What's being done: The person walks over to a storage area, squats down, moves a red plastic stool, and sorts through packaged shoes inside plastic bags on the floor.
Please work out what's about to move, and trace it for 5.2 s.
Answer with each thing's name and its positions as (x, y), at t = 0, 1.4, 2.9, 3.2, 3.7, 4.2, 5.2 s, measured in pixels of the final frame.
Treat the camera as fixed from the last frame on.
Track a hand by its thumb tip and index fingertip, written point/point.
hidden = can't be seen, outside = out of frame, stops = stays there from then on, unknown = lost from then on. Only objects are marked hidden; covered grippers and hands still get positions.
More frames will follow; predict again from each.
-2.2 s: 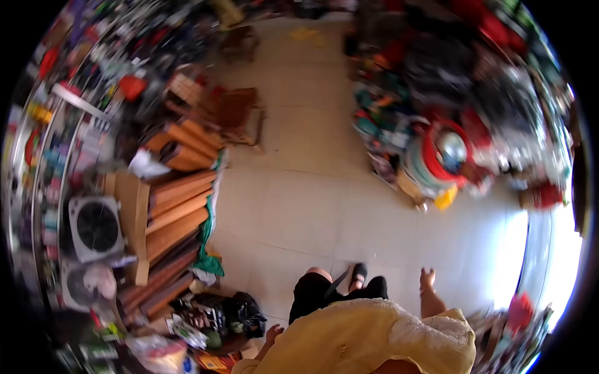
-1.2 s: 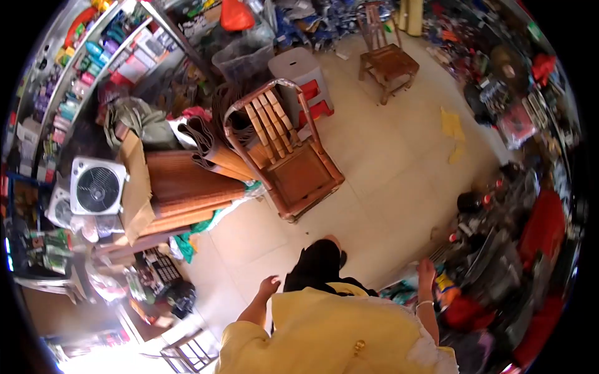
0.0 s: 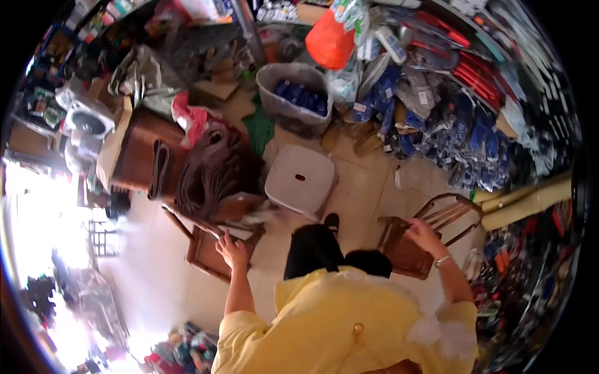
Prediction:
loose translucent bag of dark shoes: hidden hidden hidden (148, 55) (166, 65) stops
left hand: (237, 242)/(226, 231) (240, 152)/(238, 154) (133, 60)/(128, 66) (123, 68)/(121, 77) (131, 79)/(130, 85) (133, 84)/(132, 90) (133, 85)/(133, 90)
right hand: (408, 235)/(408, 225) (254, 33)/(251, 32) (164, 41)/(164, 42) (156, 55)/(157, 56) (170, 60)/(172, 56) (170, 55)/(174, 54) (174, 60)/(175, 60)

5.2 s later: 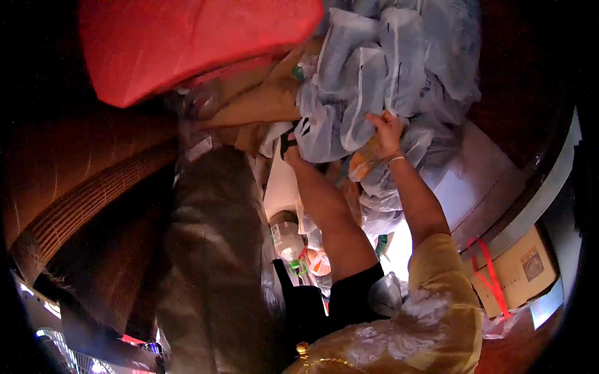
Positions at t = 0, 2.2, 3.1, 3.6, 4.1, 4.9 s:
loose translucent bag of dark shoes: (365, 84) (382, 32) (382, 32) (382, 32) (388, 47) (392, 67)
left hand: (191, 349)/(178, 344) (229, 8)/outside (213, 11)/outside (211, 6)/outside (306, 35)/(335, 3) (377, 51)/(370, 49)
right hand: (371, 116)/(371, 117) (333, 8)/(324, 10) outside outside (426, 32)/(423, 33) (459, 78)/(452, 74)

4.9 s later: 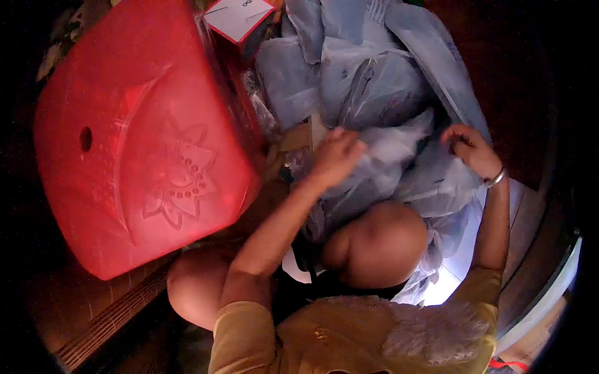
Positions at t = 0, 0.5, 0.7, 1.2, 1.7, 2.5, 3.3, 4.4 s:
large flat shoe bag with printed text: (440, 65) (440, 65) (440, 65) (440, 65) (440, 65) (423, 77) outside outside
loose translucent bag of dark shoes: (379, 168) (354, 175) (351, 174) (359, 157) (356, 130) stops
left hand: (359, 147)/(352, 142) (402, 183)/(384, 155) (397, 177)/(378, 149) (366, 144)/(350, 121) (332, 90)/(334, 45) (324, 60)/(320, 32) (321, 57)/(324, 28) (321, 50)/(330, 19)
right hand: (456, 147)/(448, 145) (362, 94)/(357, 72) (366, 100)/(381, 82) (306, 50)/(313, 41) (336, 26)/(344, 10) (447, 139)/(436, 138) outside (414, 26)/(412, 27)

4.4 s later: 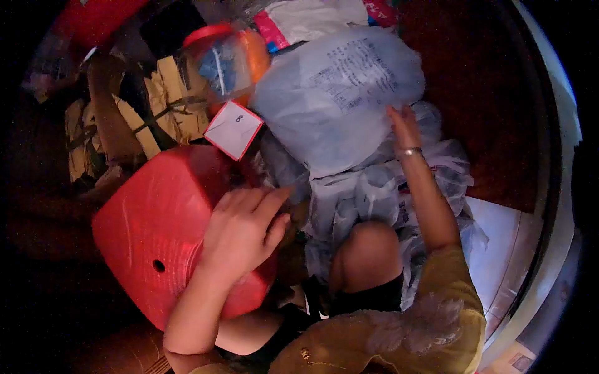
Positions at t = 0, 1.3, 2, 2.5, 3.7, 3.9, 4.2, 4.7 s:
large flat shoe bag with printed text: (337, 93) (353, 10) stops
long translucent bag of shoes: (316, 87) (316, 87) (316, 87) (316, 87) (325, 84) (316, 74) (333, 77) (336, 83)
small gray wrapped shoe pack: (353, 149) (353, 149) (350, 90) (309, 72) (307, 88) stops
left hand: (282, 216)/(285, 192) (280, 222)/(281, 194) (276, 227)/(278, 194) (276, 233)/(284, 203) (303, 252)/(311, 211) (299, 251)/(309, 213) (311, 252)/(319, 217) (312, 262)/(317, 219)
right hand: (384, 107)/(386, 102) (303, 83)/(315, 65) (385, 89)/(389, 83) (324, 54)/(341, 29) (285, 47)/(307, 38) (290, 44)/(313, 40) (356, 44)/(352, 52) (360, 47)/(355, 54)

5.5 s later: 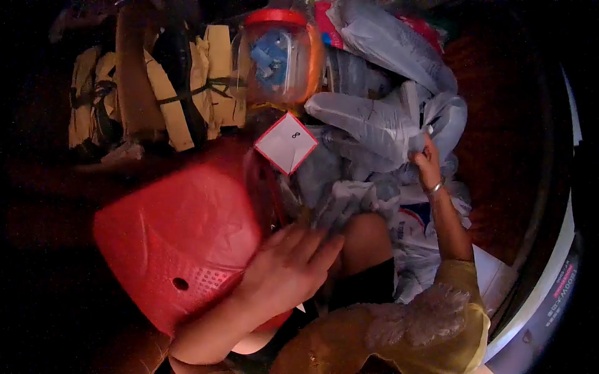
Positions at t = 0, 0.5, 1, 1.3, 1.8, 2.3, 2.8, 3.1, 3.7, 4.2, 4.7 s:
white shoe bag with blue and red logo: (418, 220) (418, 220) (418, 220) (418, 220) (418, 220) (418, 220) (428, 204) (428, 208) (455, 198) (427, 126) (427, 126)
long translucent bag of shoes: (365, 122) (370, 151) (341, 144) (322, 138) (347, 201) (341, 93) stops
loose translucent bag of dark shoes: (356, 201) (356, 201) (356, 201) (356, 201) (356, 201) (356, 201) (356, 201) (356, 201) (356, 201) (383, 213) (377, 251)
left hand: (317, 267)/(338, 238) (330, 261)/(350, 228) (373, 297)/(405, 260) (382, 310)/(404, 292) outside (398, 167)/(389, 54) (383, 275)/(384, 259) (397, 229)/(379, 203) (433, 249)/(438, 204) (351, 198)/(339, 190) (361, 225)/(361, 220)
right hand: (414, 154)/(412, 136) (425, 185)/(427, 156) (421, 315)/(430, 290) (437, 276)/(421, 261) (378, 211)/(359, 206) (461, 123)/(455, 119) (416, 227)/(429, 220) (432, 224)/(430, 223) (460, 211)/(453, 203) (410, 199)/(417, 185) (417, 246)/(419, 246)

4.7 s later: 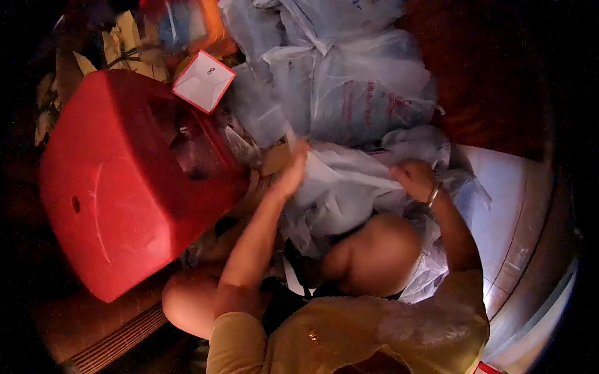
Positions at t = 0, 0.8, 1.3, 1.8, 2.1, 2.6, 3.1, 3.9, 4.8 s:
loose translucent bag of dark shoes: (339, 187) (332, 204) (332, 192) stops
gray wrapped pair of shoes: (370, 98) (368, 118) (407, 143) (413, 156) (437, 187) (346, 155) stops
translucent shoe bag with sail logo: (337, 56) (337, 56) (338, 82) (353, 80) (407, 110) (397, 97) (391, 89) stops
left hand: (302, 150)/(310, 150) (345, 174)/(344, 175) (316, 125)/(284, 113) (284, 86)/(302, 94) (375, 133)/(376, 134) (377, 150)/(374, 142) (252, 124)/(235, 120) (260, 37)/(264, 29) (311, 130)/(301, 119)
right hand: (392, 169)/(398, 172) (377, 102)/(376, 95) (439, 154)/(437, 142) (443, 186)/(442, 171) (487, 178)/(479, 162) (333, 98)/(340, 91) (334, 62)/(318, 82) (370, 59)/(360, 56) (345, 156)/(343, 158)

